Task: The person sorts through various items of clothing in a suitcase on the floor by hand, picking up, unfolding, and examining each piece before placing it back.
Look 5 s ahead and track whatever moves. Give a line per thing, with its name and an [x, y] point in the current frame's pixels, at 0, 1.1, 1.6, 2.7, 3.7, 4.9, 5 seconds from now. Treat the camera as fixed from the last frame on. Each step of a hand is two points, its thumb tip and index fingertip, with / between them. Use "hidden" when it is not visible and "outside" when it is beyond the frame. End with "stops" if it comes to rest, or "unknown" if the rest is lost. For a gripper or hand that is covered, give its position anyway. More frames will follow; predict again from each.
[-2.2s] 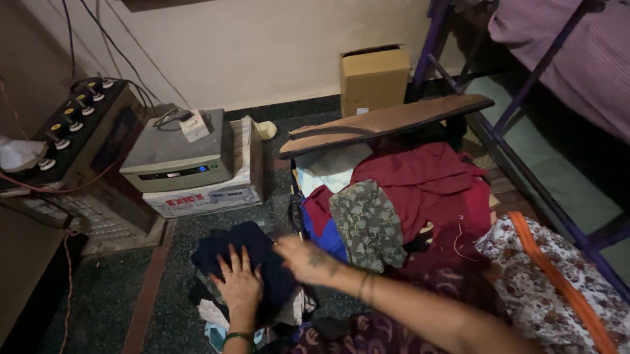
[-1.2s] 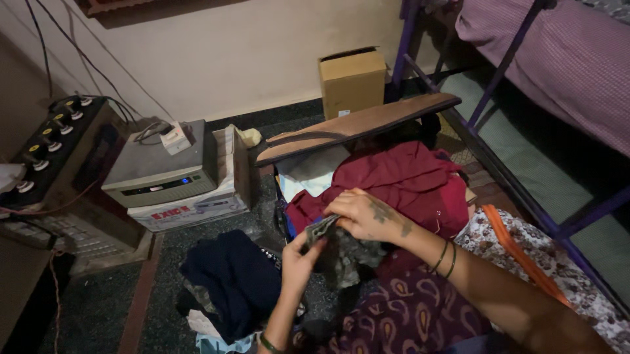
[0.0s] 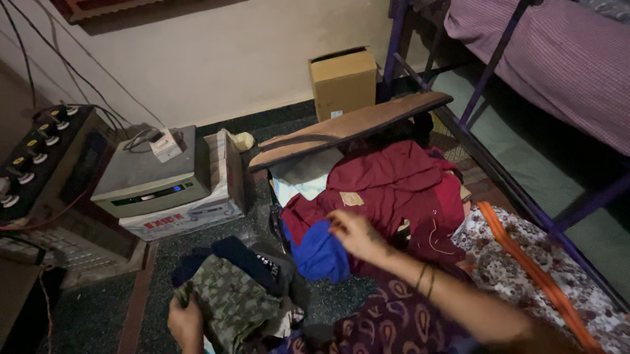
olive camouflage shorts: [229, 298] [220, 333] stops
maroon shorts: hidden [328, 249] [329, 250] [332, 242] [329, 273] [308, 301] [309, 283]
maroon button shirt: [384, 182] [376, 193] [377, 197] [397, 196] stops
royal blue garment: [319, 252] [298, 256] [302, 251] stops
left hand: [190, 292]/[175, 300] [319, 274]/[296, 257] [328, 263]/[297, 258] [327, 270]/[319, 265] [309, 287]/[298, 281] [258, 260]/[252, 243] [268, 247]/[257, 227]
right hand: [334, 228]/[329, 220] [374, 190]/[369, 177] [387, 205]/[387, 196] [362, 265]/[364, 237] [358, 261]/[348, 231] [356, 246]/[346, 229] [367, 250]/[350, 231]

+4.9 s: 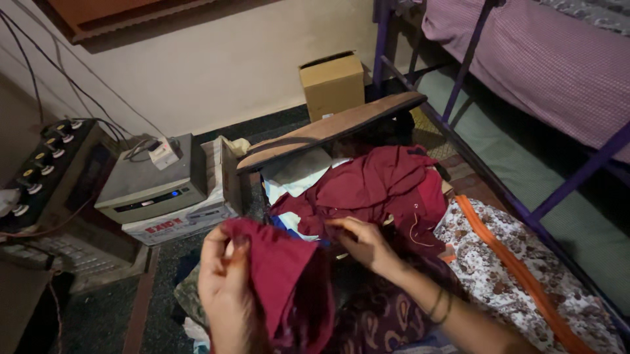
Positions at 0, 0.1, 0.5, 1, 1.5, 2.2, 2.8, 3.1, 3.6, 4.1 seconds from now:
maroon shorts: [287, 280] [292, 268] [314, 247] [331, 264] [322, 239] [323, 248] [338, 216] [350, 200] [374, 215] [383, 234]
left hand: [242, 245]/[236, 231] [251, 233]/[241, 218] [280, 233]/[277, 220] [308, 243]/[277, 214] [273, 200]/[274, 192] [261, 193]/[268, 192] [310, 200]/[308, 197] [367, 219]/[348, 192] [344, 212]/[295, 175] [364, 245]/[361, 234]
right hand: [340, 238]/[331, 223] [346, 238]/[331, 222] [338, 259]/[338, 216] [358, 255]/[340, 223] [369, 209]/[332, 205] [379, 234]/[334, 225] [360, 181]/[334, 157] [349, 163]/[333, 151] [362, 185]/[336, 160] [374, 185]/[347, 171]

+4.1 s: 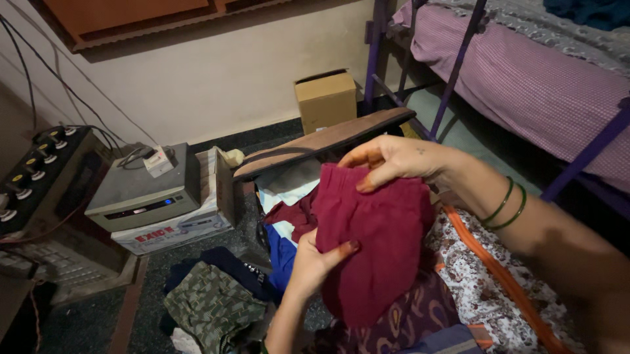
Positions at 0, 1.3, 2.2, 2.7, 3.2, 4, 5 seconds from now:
maroon shorts: [372, 236] [357, 250] [341, 234] [329, 243] [314, 281] [311, 306] [292, 294]
left hand: [354, 247]/[351, 237] [328, 238]/[331, 234] [313, 227]/[305, 217] [316, 239]/[296, 210] [295, 271]/[277, 243] [303, 302]/[302, 272] [279, 291]/[269, 268]
right hand: [364, 188]/[339, 176] [377, 218]/[363, 209] [364, 224]/[364, 194] [352, 207]/[351, 195] [324, 236]/[317, 227] [333, 251]/[331, 251] [305, 278]/[299, 267]

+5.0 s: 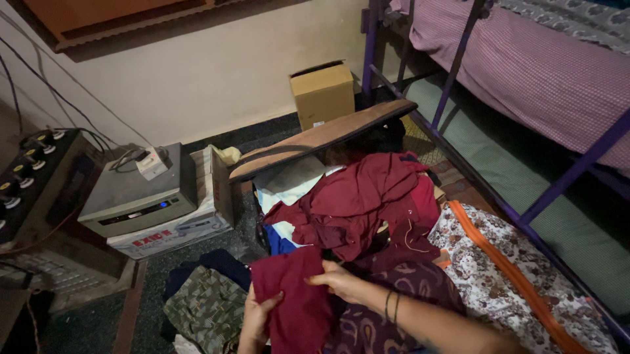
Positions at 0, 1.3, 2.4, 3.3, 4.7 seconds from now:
maroon shorts: [295, 298] [220, 294] [211, 303] stops
maroon button shirt: [352, 199] [352, 199] [355, 198] [353, 195] [309, 214]
royal blue garment: [279, 241] [279, 241] [302, 271] [304, 301] [304, 301]
left hand: [282, 295]/[270, 270] [196, 307]/[177, 287] [288, 250]/[282, 231] [329, 262]/[332, 239] [333, 237]/[325, 204]
right hand: [308, 280]/[302, 268] [235, 300]/[229, 273] [355, 211]/[354, 209] [383, 157]/[386, 136] [357, 276]/[353, 269]

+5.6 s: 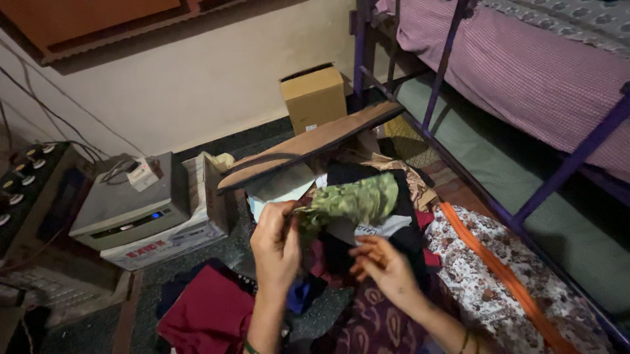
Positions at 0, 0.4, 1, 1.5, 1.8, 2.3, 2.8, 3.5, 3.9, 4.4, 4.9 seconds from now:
bright green camouflage shorts: [346, 204] [327, 264] [305, 269] [312, 269] [320, 263] [344, 243] [342, 244] [293, 278] [288, 277] [290, 289] [300, 310]
black shirt with grey panel: [374, 224] [374, 224] [374, 224] [374, 224] [374, 224] [374, 224] [374, 224] [365, 223] [360, 215] [347, 198] [345, 195]
suitcase with brown lid: [325, 191] [325, 191] [325, 191] [325, 191] [325, 191] [325, 191] [325, 191] [325, 191] [325, 188] [323, 177] [324, 173]
left hand: [294, 218]/[294, 209] [299, 243]/[304, 229] [266, 240]/[263, 227] [268, 247]/[264, 237] [273, 255]/[269, 243] [360, 281]/[356, 271] [377, 284]/[329, 244] [283, 274]/[279, 264] [275, 277]/[271, 265] [278, 280]/[276, 268] [281, 293]/[291, 291]
right hand: [360, 260]/[358, 238] [341, 251]/[352, 218] [358, 246]/[324, 248] [375, 240]/[333, 237] [381, 240]/[340, 221] [364, 227]/[356, 205] [347, 239]/[343, 216] [345, 277]/[337, 246] [341, 257]/[332, 234] [339, 236]/[323, 216] [332, 251]/[323, 216]

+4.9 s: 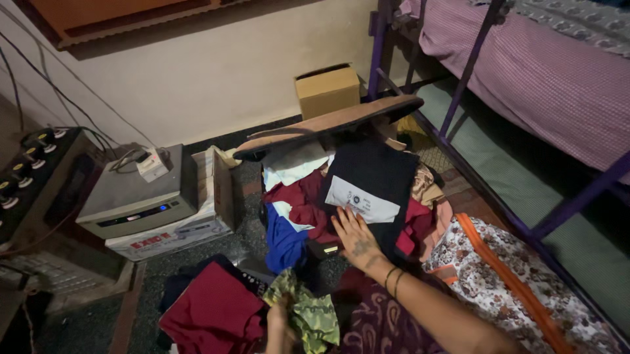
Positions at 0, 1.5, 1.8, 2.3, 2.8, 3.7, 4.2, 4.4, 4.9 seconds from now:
black shirt with grey panel: [366, 195] [408, 217] [415, 231] [425, 243] [438, 214] [374, 236] [385, 272] [385, 251] [387, 256]
left hand: [286, 293]/[296, 292] [373, 255]/[373, 233] [397, 270]/[398, 255] [360, 235]/[361, 223] [356, 229]/[352, 225] [321, 244]/[348, 233] [360, 271]/[355, 248] [343, 281]/[344, 260] [347, 281]/[353, 270]
right hand: [342, 254]/[335, 216] [381, 233]/[409, 213] [407, 237]/[421, 224] [437, 231]/[458, 213] [466, 219]/[461, 208] [381, 317]/[354, 249] [388, 227]/[371, 210] [426, 171]/[416, 180] [423, 174]/[402, 168]

